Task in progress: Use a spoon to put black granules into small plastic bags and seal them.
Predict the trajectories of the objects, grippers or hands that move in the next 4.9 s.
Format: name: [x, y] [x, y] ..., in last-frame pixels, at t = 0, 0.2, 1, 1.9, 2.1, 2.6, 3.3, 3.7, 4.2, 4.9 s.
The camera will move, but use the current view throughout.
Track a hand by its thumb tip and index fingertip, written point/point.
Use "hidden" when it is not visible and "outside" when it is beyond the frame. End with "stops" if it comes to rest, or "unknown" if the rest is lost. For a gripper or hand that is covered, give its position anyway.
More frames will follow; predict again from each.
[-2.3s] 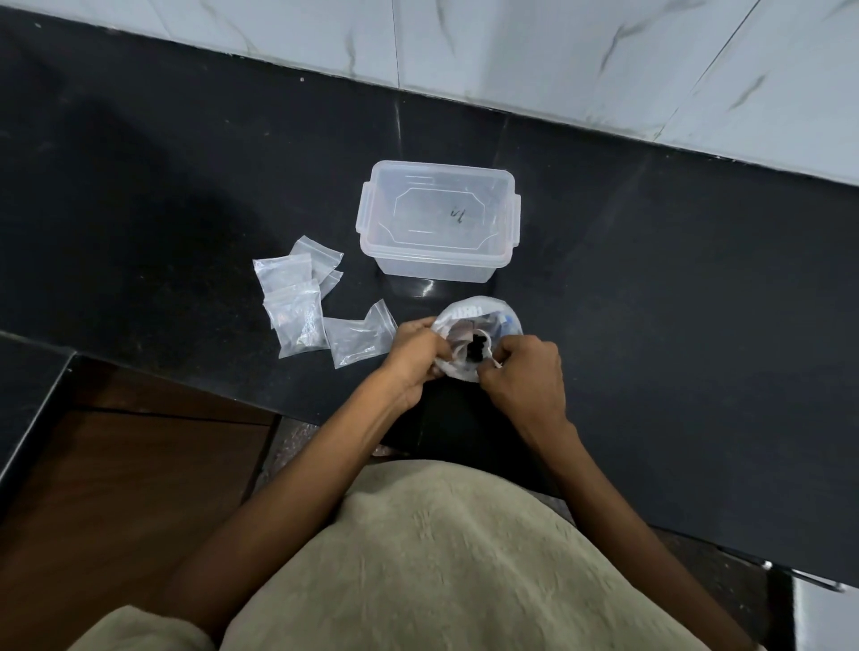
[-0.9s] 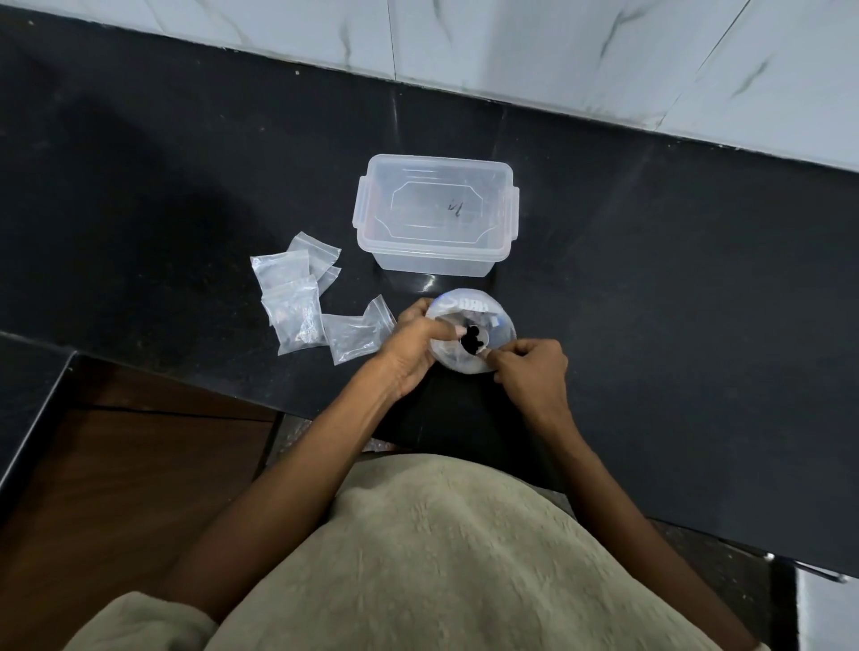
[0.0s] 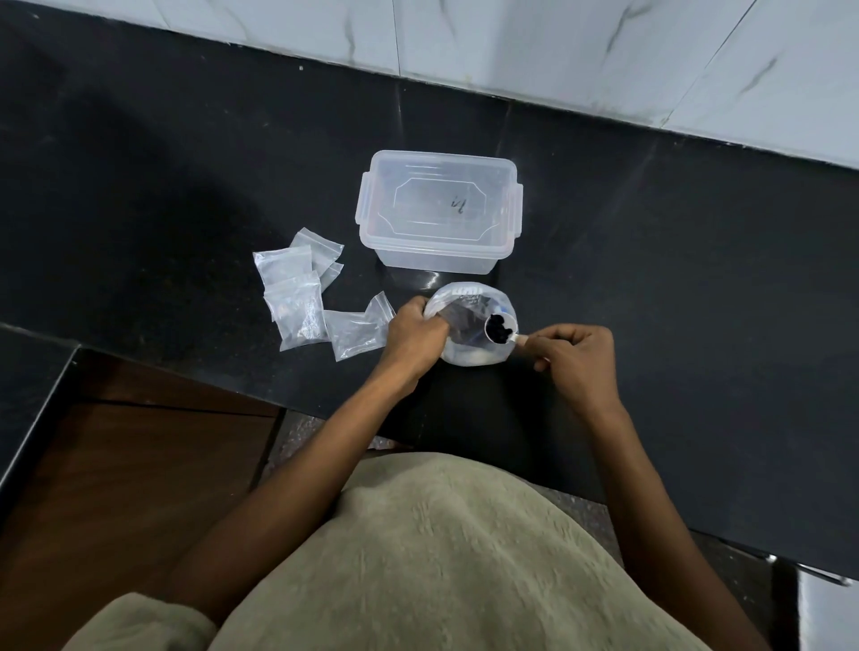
white plastic measuring spoon: [515, 337] [523, 344] [518, 342] [478, 333] [466, 334] [445, 324] [405, 318] [412, 316] [469, 296] [484, 323]
small clear zip bag: [358, 329] [358, 329] [358, 329] [368, 311] [369, 309] [389, 322] [385, 324] [392, 321] stops
large clear bag with blue zipper: [470, 323] [475, 321] [479, 325] [445, 320] stops
left hand: [453, 319]/[452, 310] [460, 321]/[454, 313] [472, 328]/[449, 301] [393, 358]/[373, 287] [400, 342]/[370, 281] [414, 349]/[395, 294] [414, 323]/[383, 292] [418, 322]/[388, 292] [417, 323]/[392, 291] [385, 317]/[407, 277]
right hand: [522, 338]/[523, 349] [527, 343]/[530, 352] [520, 338]/[524, 352] [477, 330]/[483, 346] [466, 333]/[471, 347] [446, 323]/[448, 336] [435, 329]/[422, 308] [443, 332]/[430, 310] [480, 304]/[469, 300] [474, 296]/[486, 281]

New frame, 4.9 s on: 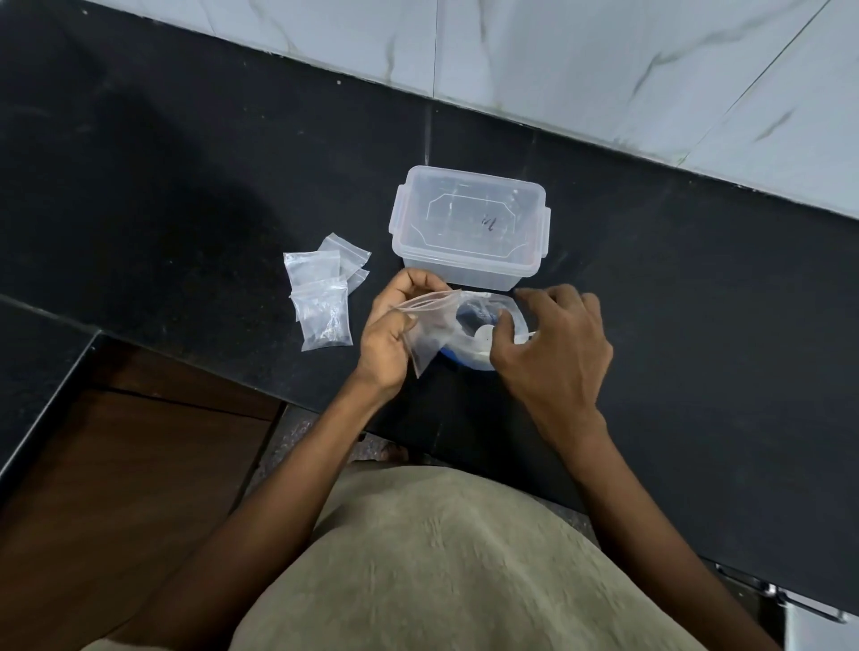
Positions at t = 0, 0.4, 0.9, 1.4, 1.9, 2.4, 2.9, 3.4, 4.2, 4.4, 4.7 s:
small clear zip bag: [428, 330] [450, 330] [465, 329] [466, 333] [459, 339] [447, 345] [415, 364] [378, 353] [319, 320] [322, 312] [324, 314]
left hand: [419, 323]/[442, 287] [441, 328]/[446, 299] [443, 306]/[444, 304] [452, 310]/[454, 312] [443, 314]/[445, 312] [431, 320]/[431, 317] [417, 339]/[410, 339] [364, 328]/[359, 322] [294, 308]/[291, 302] [311, 322]/[294, 308] [323, 330]/[326, 316]
right hand: [507, 309]/[517, 296] [466, 308]/[464, 301] [477, 309]/[478, 311] [470, 316]/[472, 316] [468, 323]/[474, 324] [470, 334]/[476, 336] [421, 352]/[428, 354] [398, 344]/[398, 348] [348, 300]/[343, 305] [349, 284]/[348, 288] [366, 296]/[360, 275]

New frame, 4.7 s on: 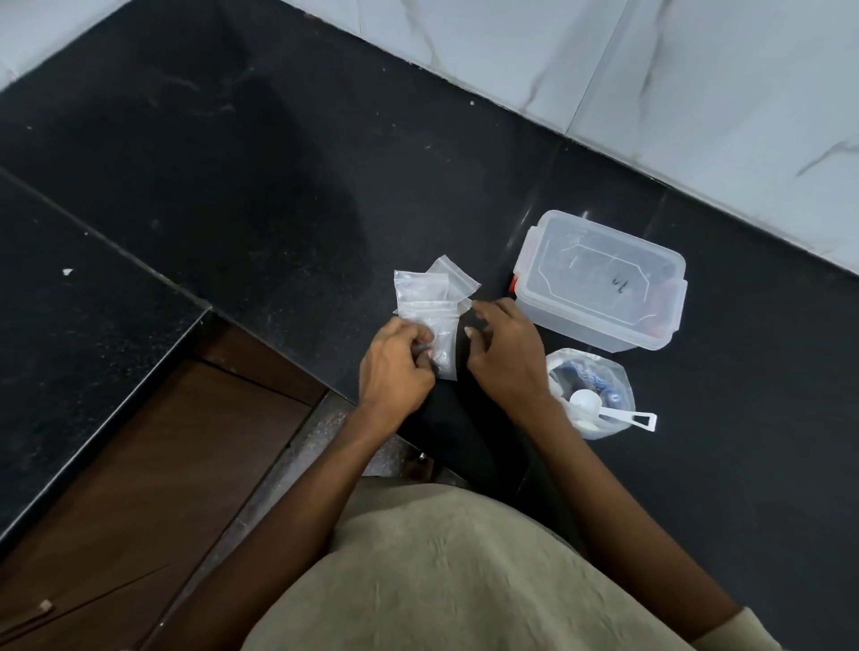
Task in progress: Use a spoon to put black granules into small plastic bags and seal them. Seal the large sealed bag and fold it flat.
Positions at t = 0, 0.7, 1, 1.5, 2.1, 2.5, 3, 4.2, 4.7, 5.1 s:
white plastic measuring spoon: [611, 412] [614, 424] [639, 426] [726, 387] [713, 385] [715, 396] [733, 403] stops
large clear bag with blue zipper: [589, 393] [597, 405] [605, 407] [611, 396] [619, 419] [622, 432] [627, 442] [638, 467] [619, 446] [631, 444]
left hand: [425, 356]/[431, 343] [584, 389]/[547, 387] [569, 401]/[552, 395] [571, 386]/[557, 392] [582, 402]/[570, 407] [590, 407]/[580, 405] [594, 416]/[603, 411] [601, 473]/[605, 447] [563, 404]/[567, 402] [578, 421]/[583, 420]
right hand: [478, 333]/[475, 310] [628, 426]/[631, 407] [664, 439]/[661, 421] [745, 404]/[751, 402] [691, 417]/[692, 405] [688, 416]/[687, 425] [640, 459]/[648, 448] [673, 472]/[685, 485] [615, 471]/[652, 474] [656, 468]/[666, 478]

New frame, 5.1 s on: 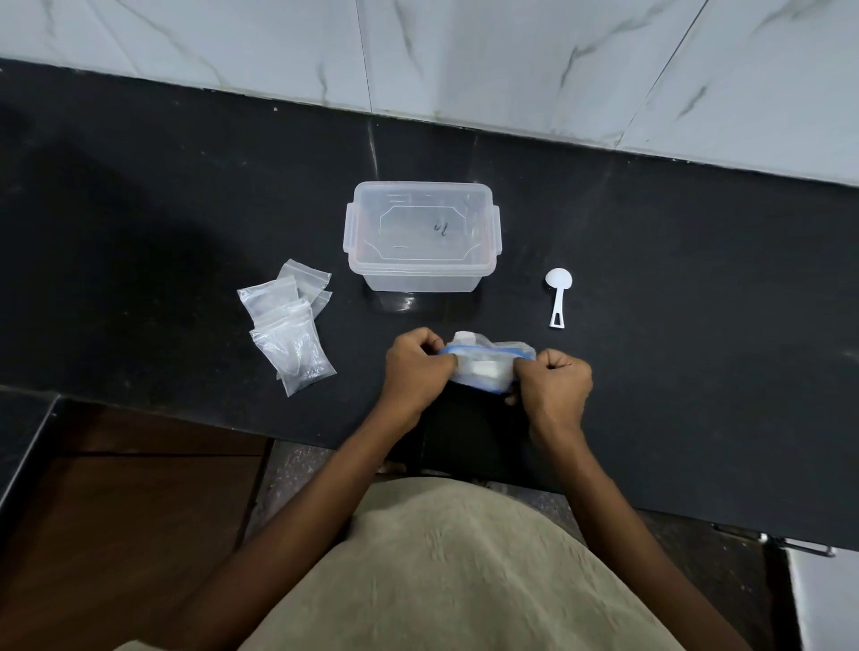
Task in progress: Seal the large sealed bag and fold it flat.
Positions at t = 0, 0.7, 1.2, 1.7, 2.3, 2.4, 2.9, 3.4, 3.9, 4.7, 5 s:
large clear bag with blue zipper: [485, 362] [493, 379] [485, 352] [486, 350] [473, 350] [475, 354] [512, 308] [493, 319] [496, 397] [509, 400] [524, 373]
left hand: [446, 362]/[445, 358] [448, 371]/[446, 365] [449, 350]/[452, 339] [441, 333]/[459, 324] [429, 328]/[432, 331] [429, 327]/[438, 332] [476, 361]/[473, 342] [448, 329]/[445, 334] [453, 364]/[465, 350] [443, 363]/[468, 356] [487, 374]/[473, 360]
right hand: [521, 375]/[525, 380] [534, 384]/[535, 371] [522, 369]/[524, 362] [530, 364]/[526, 347] [516, 366]/[523, 323] [518, 354]/[523, 326] [563, 314]/[554, 326] [550, 346]/[541, 355] [523, 374]/[532, 352] [567, 351]/[563, 368] [600, 353]/[591, 366]

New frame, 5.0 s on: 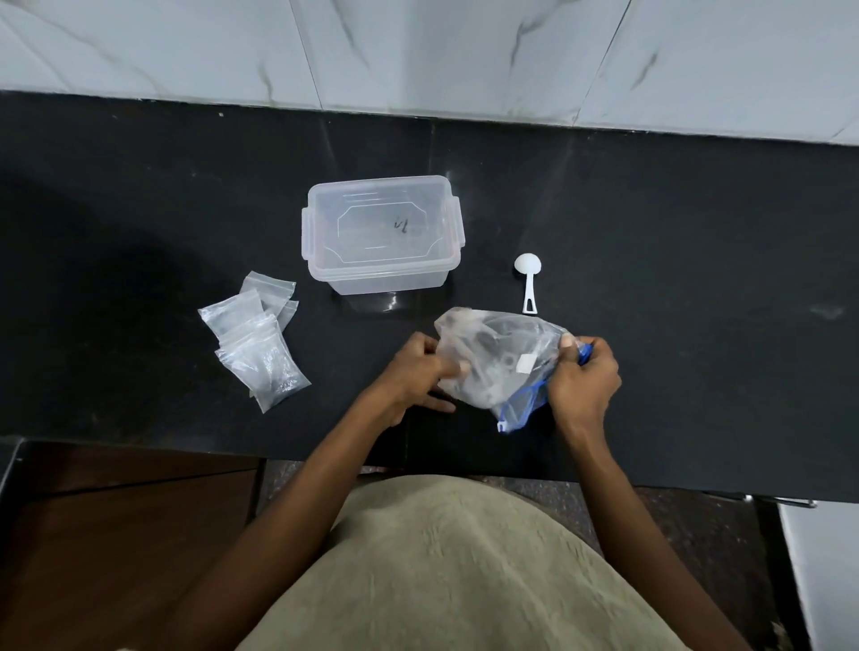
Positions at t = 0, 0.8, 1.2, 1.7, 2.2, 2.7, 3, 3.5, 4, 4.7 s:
large clear bag with blue zipper: [499, 364] [501, 329] [514, 393] [537, 399] [529, 389] [551, 365] [552, 366] [549, 364] [560, 366] [552, 348]
left hand: [462, 369]/[447, 356] [442, 335]/[423, 321] [462, 344]/[465, 349] [438, 318]/[446, 322] [470, 322]/[472, 318] [490, 388]/[475, 382] [489, 406]/[486, 392] [474, 396]/[479, 395] [475, 400]/[478, 396] [489, 409]/[488, 409]
right hand: [573, 336]/[565, 350] [579, 340]/[570, 338] [576, 345]/[568, 336] [606, 366]/[604, 347] [595, 357]/[597, 344] [629, 354]/[628, 345] [629, 352]/[629, 348] [626, 352]/[628, 348] [629, 348]/[635, 331] [586, 403]/[611, 382]

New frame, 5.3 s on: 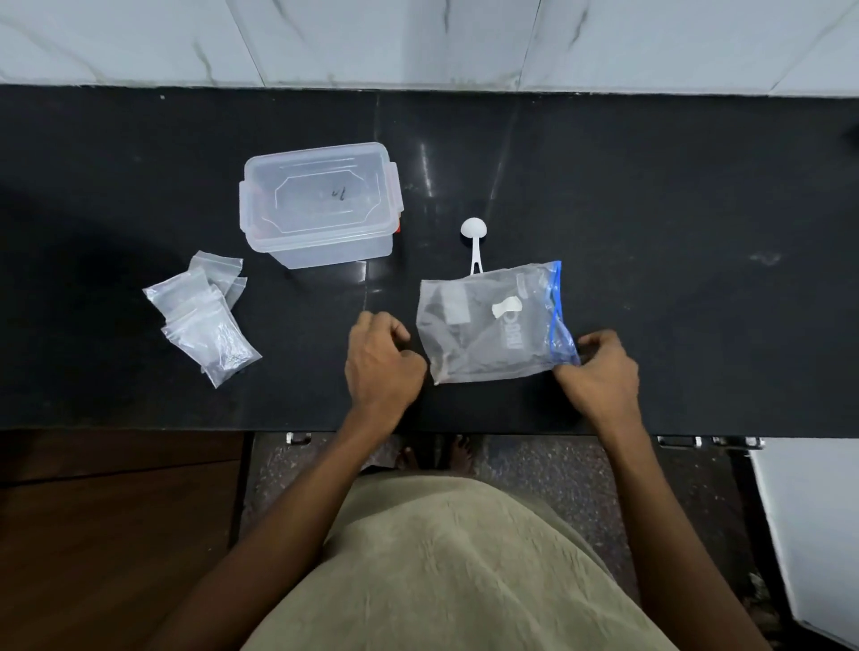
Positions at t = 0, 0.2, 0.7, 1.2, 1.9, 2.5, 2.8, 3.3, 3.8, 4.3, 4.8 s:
large clear bag with blue zipper: [493, 323] [485, 319] [486, 322] [496, 320] [497, 327] [497, 326] [494, 321] [481, 311] [467, 312] stops
left hand: [398, 357]/[402, 344] [448, 342]/[467, 326] [438, 352]/[434, 302] [469, 325]/[476, 306] [480, 353]/[437, 286] [486, 360]/[441, 285] [499, 366]/[508, 335] [518, 347]/[525, 343] [504, 337]/[514, 337] [493, 334]/[493, 330] [509, 329]/[500, 330]
right hand: [560, 365]/[578, 349] [541, 337]/[530, 316] [484, 326]/[502, 287] [491, 333]/[507, 307] [501, 346]/[534, 295] [510, 294]/[512, 276] [571, 345]/[588, 338] [552, 352]/[561, 342] [522, 331]/[550, 314] [551, 339]/[576, 325] [525, 339]/[547, 322]

